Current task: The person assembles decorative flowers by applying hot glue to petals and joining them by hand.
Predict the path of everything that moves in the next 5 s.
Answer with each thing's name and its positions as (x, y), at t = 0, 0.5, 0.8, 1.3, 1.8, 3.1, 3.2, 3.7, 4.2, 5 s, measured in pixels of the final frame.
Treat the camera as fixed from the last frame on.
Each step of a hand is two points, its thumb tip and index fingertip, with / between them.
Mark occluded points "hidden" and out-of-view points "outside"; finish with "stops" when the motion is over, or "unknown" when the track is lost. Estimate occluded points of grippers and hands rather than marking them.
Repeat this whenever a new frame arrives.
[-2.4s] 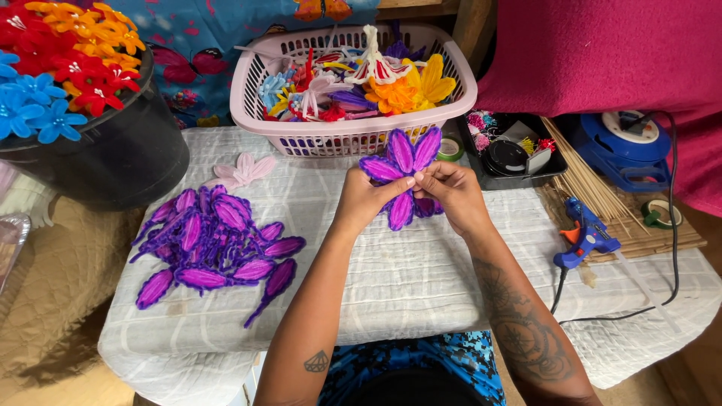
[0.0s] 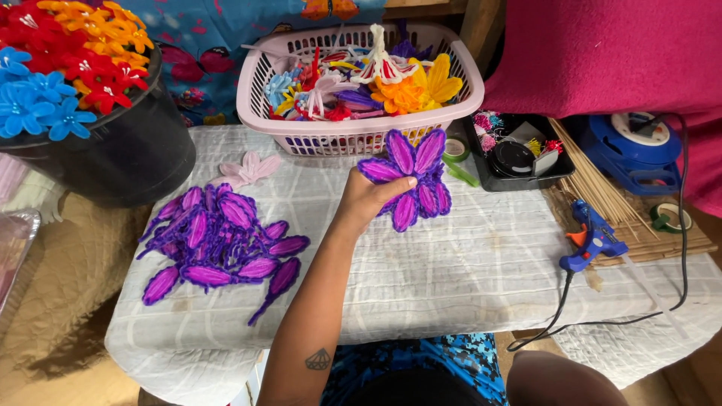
purple pipe-cleaner flower: (410, 177) (410, 178) (411, 177) (411, 176) (414, 181) (417, 192) stops
left hand: (424, 181)/(403, 187) (423, 183)/(403, 190) (425, 184)/(404, 191) (423, 183)/(404, 187) (424, 187)/(409, 189) (432, 197)/(414, 190) (432, 198)/(414, 188) (430, 198)/(410, 198) stops

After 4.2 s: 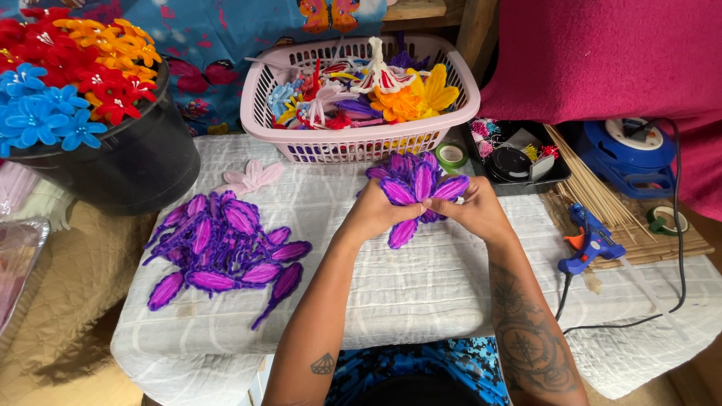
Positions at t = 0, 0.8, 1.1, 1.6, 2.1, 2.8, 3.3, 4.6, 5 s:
purple pipe-cleaner flower: (420, 201) (420, 201) (421, 202) (421, 202) (419, 204) (410, 181) stops
left hand: (432, 205)/(410, 205) (433, 205)/(409, 207) (435, 206)/(411, 209) (437, 207)/(413, 209) (433, 206)/(410, 207) (417, 187)/(409, 185) (417, 185)/(409, 186) (421, 182)/(408, 191) (419, 183)/(407, 191)
right hand: (420, 206)/(429, 205) (424, 200)/(435, 197) (428, 196)/(439, 197) (433, 187)/(439, 188) (436, 185)/(452, 161) (472, 157)/(466, 155) (468, 158)/(465, 152) (442, 181)/(455, 175) (463, 161)/(460, 190)

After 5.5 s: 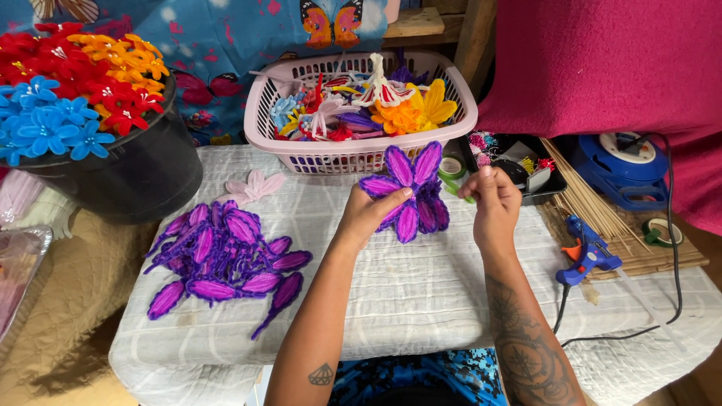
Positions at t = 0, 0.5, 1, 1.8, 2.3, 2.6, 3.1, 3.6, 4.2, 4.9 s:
purple pipe-cleaner flower: (411, 188) (411, 189) (419, 197) (421, 199) (421, 199) (423, 201) (419, 199) (410, 190) stops
left hand: (418, 192)/(405, 202) (418, 192)/(405, 203) (428, 198)/(411, 207) (431, 202)/(406, 217) (426, 192)/(402, 215) (431, 199)/(409, 214) (426, 192)/(404, 207) (407, 183)/(396, 199) (400, 181)/(394, 190) (402, 177)/(401, 176)
right hand: (488, 166)/(474, 190) (462, 170)/(490, 146) (428, 193)/(430, 192) (424, 193)/(425, 196) (424, 196)/(427, 195) (422, 201)/(423, 199) (417, 198)/(420, 194) (450, 180)/(442, 179) (448, 182)/(451, 182) (418, 198)/(423, 182)

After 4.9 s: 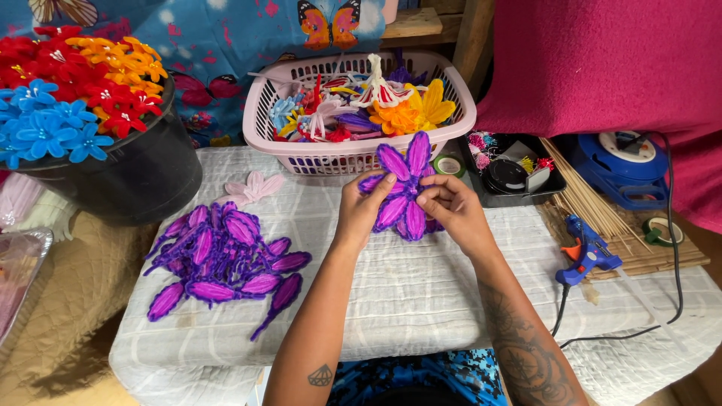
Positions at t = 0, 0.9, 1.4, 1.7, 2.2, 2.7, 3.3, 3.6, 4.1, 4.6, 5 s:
purple pipe-cleaner flower: (410, 188) (418, 191) (420, 194) (418, 196) (420, 196) (418, 181) (420, 184) (423, 194) (425, 202) (368, 175) (404, 197)
left hand: (401, 176)/(400, 175) (411, 187)/(403, 179) (419, 195)/(410, 190) (418, 197)/(406, 201) (410, 184)/(408, 192) (404, 182)/(400, 174) (418, 198)/(409, 178) (424, 203)/(418, 190) (428, 204)/(418, 204) (370, 166)/(367, 162) (400, 199)/(397, 191)
right hand: (418, 198)/(422, 181) (437, 186)/(437, 189) (431, 192)/(436, 190) (426, 197)/(434, 199) (435, 189)/(438, 197) (437, 183)/(434, 185) (435, 185)/(434, 182) (434, 187)/(433, 189) (425, 194)/(426, 198) (455, 174)/(444, 163) (447, 178)/(420, 177)

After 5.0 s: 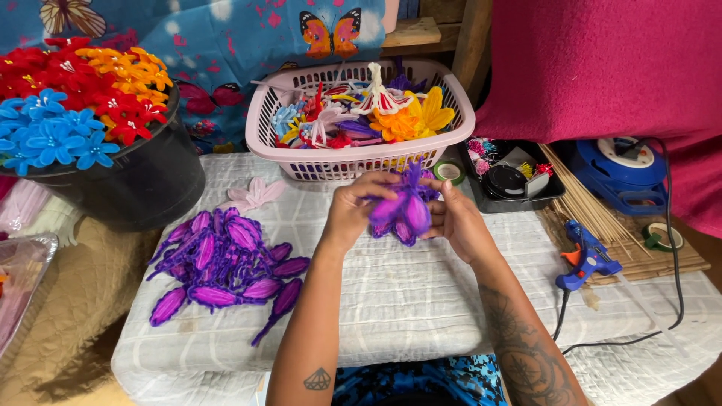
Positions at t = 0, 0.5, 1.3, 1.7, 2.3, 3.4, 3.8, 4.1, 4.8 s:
purple pipe-cleaner flower: (405, 201) (421, 202) (412, 198) (409, 200) (385, 187) (417, 208) (418, 209) (418, 209) (412, 207)
left hand: (401, 202)/(399, 195) (396, 188)/(392, 168) (412, 199)/(405, 192) (414, 198)/(402, 193) (382, 175)/(375, 175) (417, 207)/(412, 204) (420, 209)/(413, 207) (421, 209)/(414, 208) (414, 204)/(408, 204)
right hand: (448, 182)/(421, 180) (435, 200)/(433, 178) (444, 190)/(439, 183) (413, 213)/(418, 203) (493, 171)/(485, 169) (439, 186)/(435, 189) (425, 200)/(436, 187) (436, 189)/(435, 192) (504, 170)/(488, 188)

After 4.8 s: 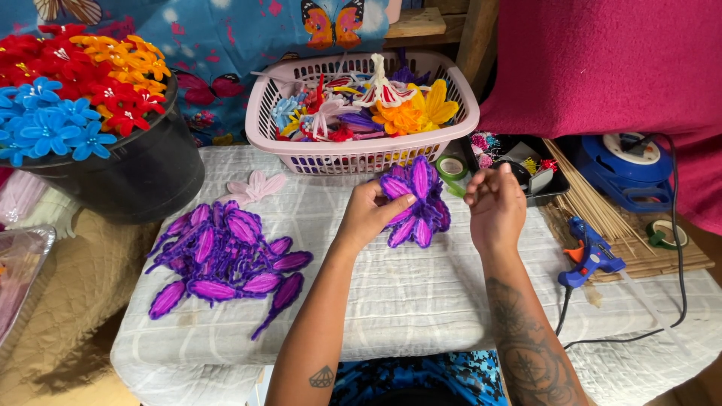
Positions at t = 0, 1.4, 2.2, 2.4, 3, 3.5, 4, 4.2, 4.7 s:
purple pipe-cleaner flower: (415, 202) (388, 201) (384, 202) (384, 203) (389, 202) stops
left hand: (417, 199)/(410, 198) (379, 190)/(365, 173) (380, 189)/(366, 177) (378, 189)/(360, 176) (370, 197)/(356, 187) (388, 215)/(386, 190) (391, 209)/(387, 190) (391, 213)/(387, 190) (389, 207)/(389, 189)
right hand: (509, 165)/(492, 183) (414, 182)/(422, 176) (532, 158)/(532, 177) (589, 210)/(573, 229) (440, 211)/(445, 212) (445, 205)/(441, 195) (438, 208)/(442, 184) stops

